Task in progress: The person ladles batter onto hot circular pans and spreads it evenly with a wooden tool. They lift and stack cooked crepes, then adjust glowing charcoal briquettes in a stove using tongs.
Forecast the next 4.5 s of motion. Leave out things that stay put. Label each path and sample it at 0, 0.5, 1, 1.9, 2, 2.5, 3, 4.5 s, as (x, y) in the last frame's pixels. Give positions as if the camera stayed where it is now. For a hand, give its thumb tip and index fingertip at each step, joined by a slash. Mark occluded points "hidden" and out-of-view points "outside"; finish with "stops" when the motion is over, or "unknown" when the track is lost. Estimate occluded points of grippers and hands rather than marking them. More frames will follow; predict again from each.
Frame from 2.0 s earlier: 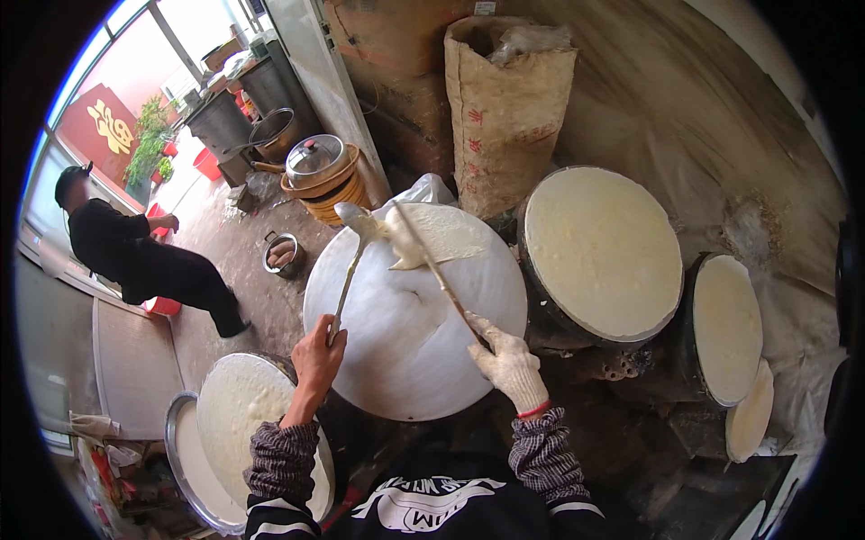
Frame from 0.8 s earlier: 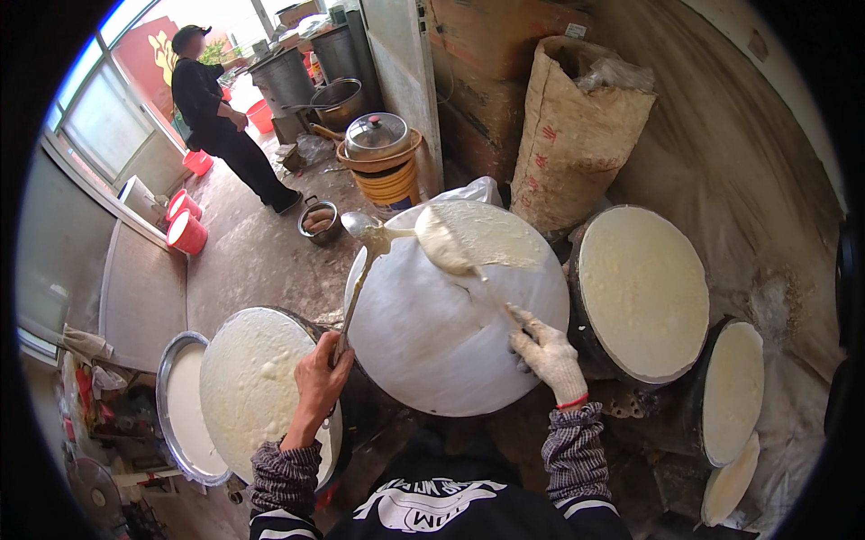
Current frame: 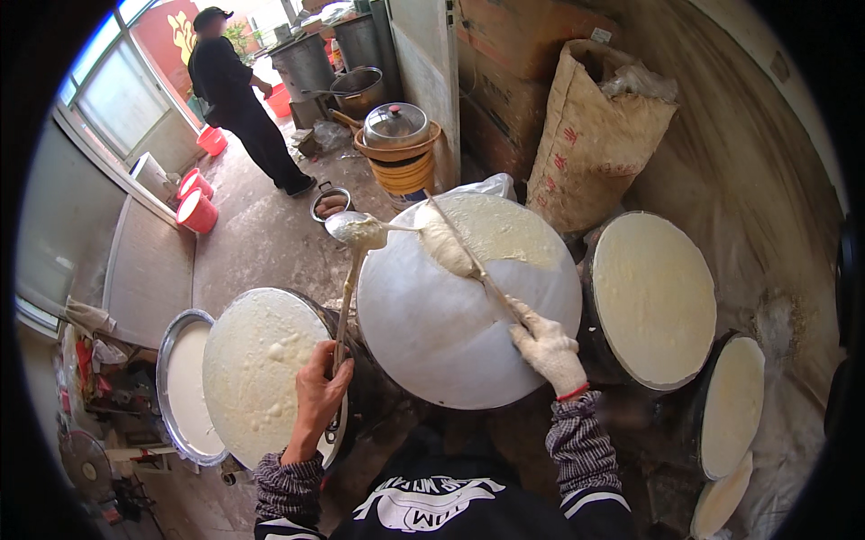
metal ladle: (354, 270) (340, 287) (338, 299) (324, 321) (324, 322) (330, 327) (331, 325) (284, 404)
wooden spreader stick: (476, 263) (447, 289) (471, 297) (440, 307) (443, 313) (448, 302) (465, 355) (379, 377)
left hand: (347, 362)/(341, 350) (356, 373)/(358, 362) (364, 384)/(373, 370) (350, 414)/(363, 399) (351, 415)/(364, 400) (355, 425)/(369, 413) (352, 423)/(366, 412) (285, 456)/(301, 452)
right hand: (513, 332)/(512, 302) (506, 357)/(495, 328) (521, 366)/(517, 330) (501, 353)/(492, 327) (519, 364)/(509, 340) (510, 349)/(501, 321) (544, 401)/(536, 374) (387, 428)/(391, 409)

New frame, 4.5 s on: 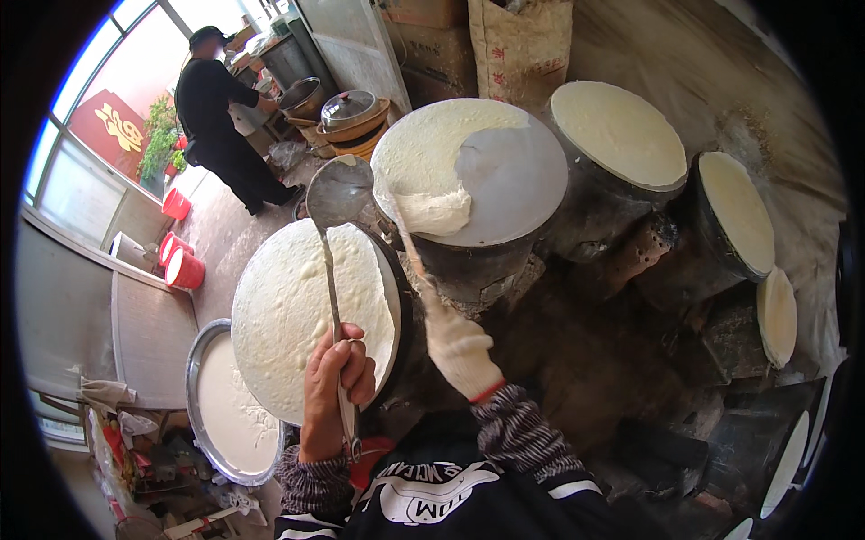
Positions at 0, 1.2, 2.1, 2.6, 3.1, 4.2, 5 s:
metal ladle: (330, 270) (388, 272) (459, 259) (476, 257) (472, 248) (453, 189) (425, 211)
wooden spreader stick: (412, 256) (526, 247) (556, 199) (560, 207) (537, 143) (517, 166) (527, 154)
left hand: (343, 339)/(359, 332) (403, 341)/(416, 336) (491, 320)/(502, 313) (512, 317)/(519, 310) (506, 307)/(513, 301) (474, 247)/(484, 246) (443, 261)/(453, 259)
right hand: (438, 316)/(434, 281) (571, 318)/(555, 273) (604, 261)/(596, 220) (621, 262)/(606, 227) (582, 191)/(572, 157) (554, 216)/(553, 199) (563, 208)/(560, 189)

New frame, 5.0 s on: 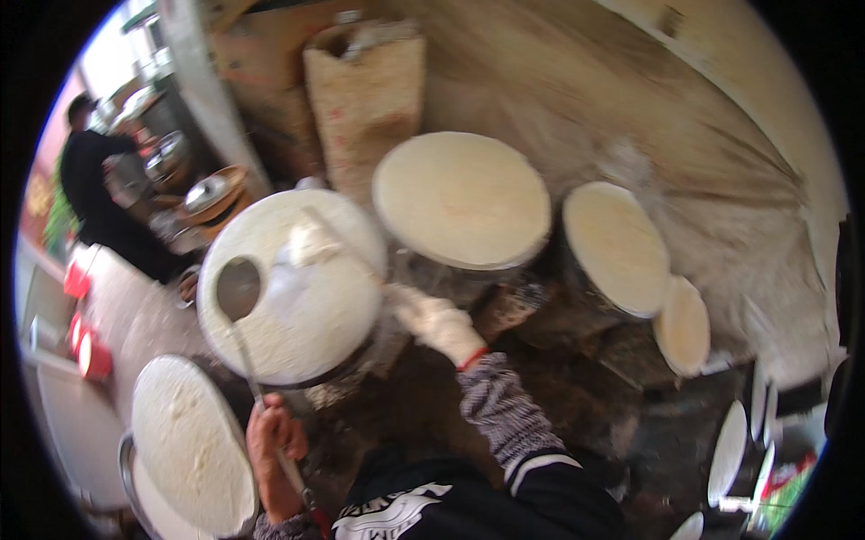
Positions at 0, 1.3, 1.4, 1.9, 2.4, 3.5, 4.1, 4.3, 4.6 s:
metal ladle: (246, 354) (204, 376) (206, 373) (213, 369) (235, 369) (191, 406) (190, 421) (197, 446) (204, 475)
wooden spreader stick: (354, 252) (333, 310) (331, 308) (309, 325) (326, 339) (293, 349) (347, 369) (376, 381) (392, 379)
left hand: (271, 402)/(281, 397) (266, 408)/(274, 402) (266, 401)/(273, 395) (261, 373)/(270, 372) (273, 366)/(283, 365) (224, 404)/(237, 388) (218, 415)/(231, 400) (219, 435)/(229, 422) (220, 459)/(229, 446)
right hand: (396, 311)/(396, 283) (416, 335)/(404, 315) (421, 344)/(408, 325) (405, 341)/(392, 326) (410, 365)/(400, 355) (415, 363)/(383, 343) (455, 409)/(443, 385) (474, 401)/(453, 380) (464, 397)/(462, 361)

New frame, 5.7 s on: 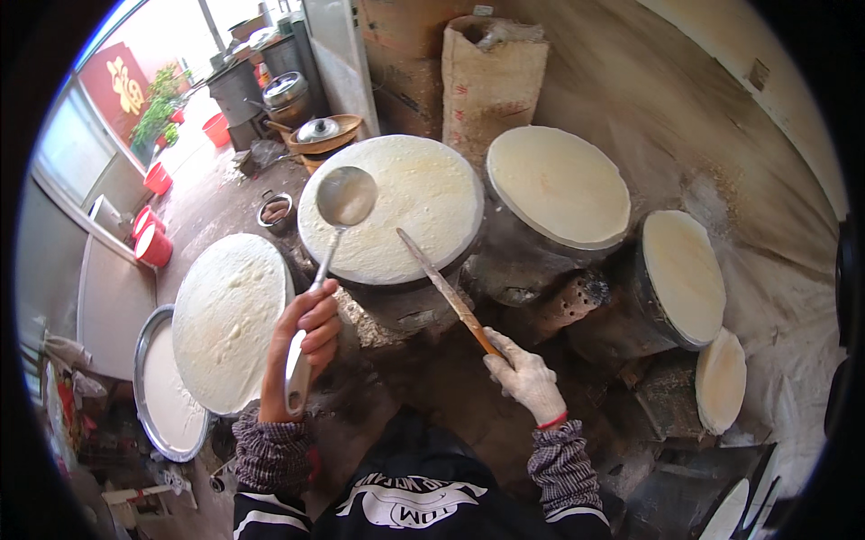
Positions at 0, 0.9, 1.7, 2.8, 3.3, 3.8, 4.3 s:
metal ladle: (328, 256) (177, 437) (187, 439) (187, 439) (187, 439) (187, 439) hidden
wooden spreader stick: (447, 290) (178, 416) (169, 421) (169, 421) (169, 421) (169, 421) hidden
large round crepe: (231, 323) (231, 323) (231, 323) (219, 312) (188, 280) (203, 250) (578, 354)
left hand: (307, 293)/(328, 287) (212, 444)/(212, 441) (204, 460)/(200, 458) (198, 374)/(190, 373) (133, 281)/(126, 282) (152, 197)/(149, 186) (588, 223)/(612, 196)
right hand: (492, 355)/(495, 329) (284, 444)/(276, 411) (272, 465)/(254, 442) (230, 346)/(214, 341) (214, 267)/(202, 255) (345, 296)/(362, 256) (675, 379)/(682, 356)

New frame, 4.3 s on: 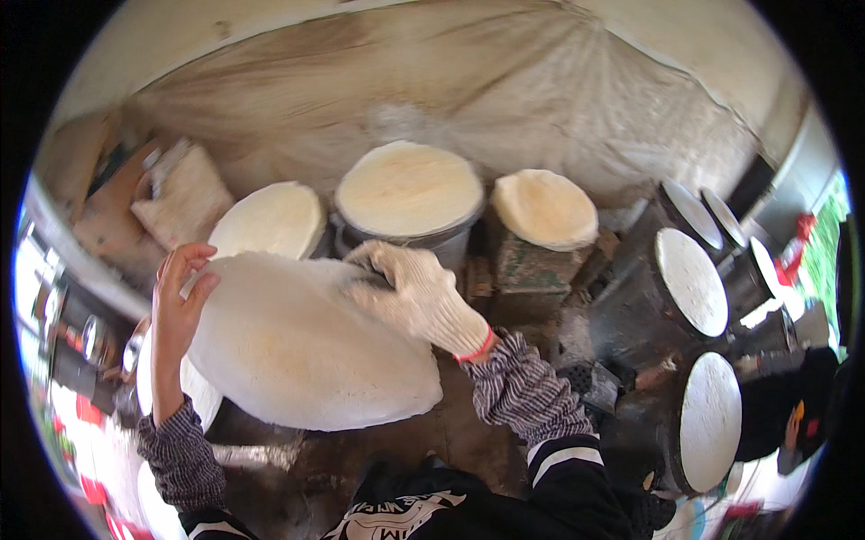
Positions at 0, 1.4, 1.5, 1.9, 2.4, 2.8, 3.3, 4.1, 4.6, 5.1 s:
large round crepe: (314, 343) (543, 209) (543, 209) (543, 209) (543, 209) (543, 209) (543, 209) (543, 209) hidden hidden
large round crepe: (409, 190) (409, 190) (409, 190) (414, 202) (410, 198) (405, 190) (413, 154) (541, 154) (543, 214) (521, 174)
left hand: (210, 276)/(205, 246) (359, 171)/(349, 161) (368, 170)/(359, 157) (377, 168)/(374, 164) (367, 167)/(360, 161) (337, 173)/(336, 178) (368, 125)/(366, 134) (380, 167)/(388, 184) (457, 206)/(462, 220) (440, 282)/(449, 291)
right hand: (350, 290)/(357, 264) (607, 256)/(620, 254) (614, 259)/(624, 257) (600, 246)/(609, 238) (584, 235)/(590, 224) (540, 219)/(542, 203) (410, 213)/(428, 168) (600, 170)/(605, 168) (594, 237)/(602, 233) (558, 184)/(561, 170)

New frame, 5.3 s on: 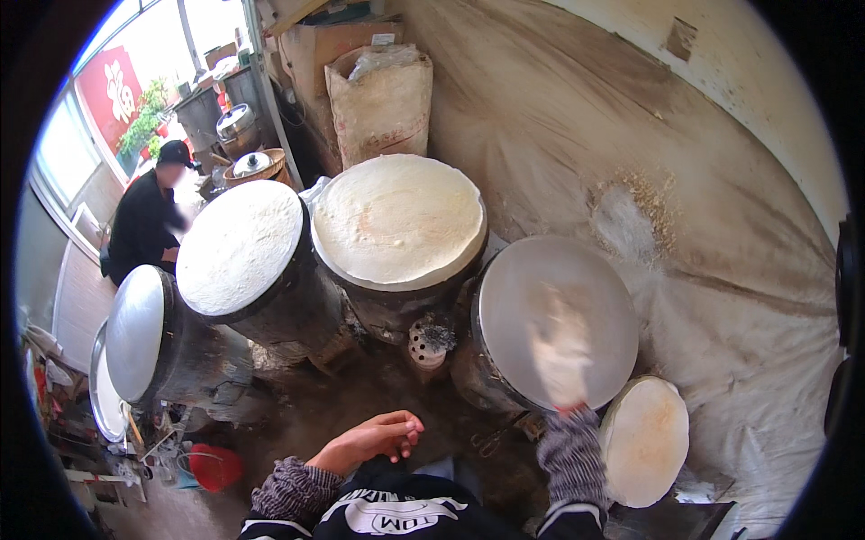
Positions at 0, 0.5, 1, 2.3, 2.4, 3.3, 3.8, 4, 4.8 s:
metal ladle: hidden hidden hidden hidden hidden (124, 430) (121, 423) (121, 420) (75, 394)
wooden spreader stick: (131, 425) (131, 425) (131, 425) (131, 425) (131, 425) (131, 425) (121, 409) (119, 402) (109, 397)
large round crepe: (397, 220) (392, 209) (483, 98) (630, 438) (644, 440) hidden hidden hidden hidden
left hand: (412, 422)/(419, 429) (354, 393)/(363, 398) (360, 376)/(369, 382) (482, 480)/(482, 485) (454, 483)/(459, 488) (192, 502)/(196, 498) (146, 440)/(150, 444) (148, 437)/(149, 439) (104, 424)/(106, 424)
right hand: (537, 325)/(552, 291) (420, 250)/(413, 240) (541, 107)/(555, 101) (662, 473)/(665, 475) (669, 459)/(677, 455) (188, 446)/(191, 445) (140, 417)/(144, 428) (134, 408)/(138, 416) (135, 424)/(129, 407)

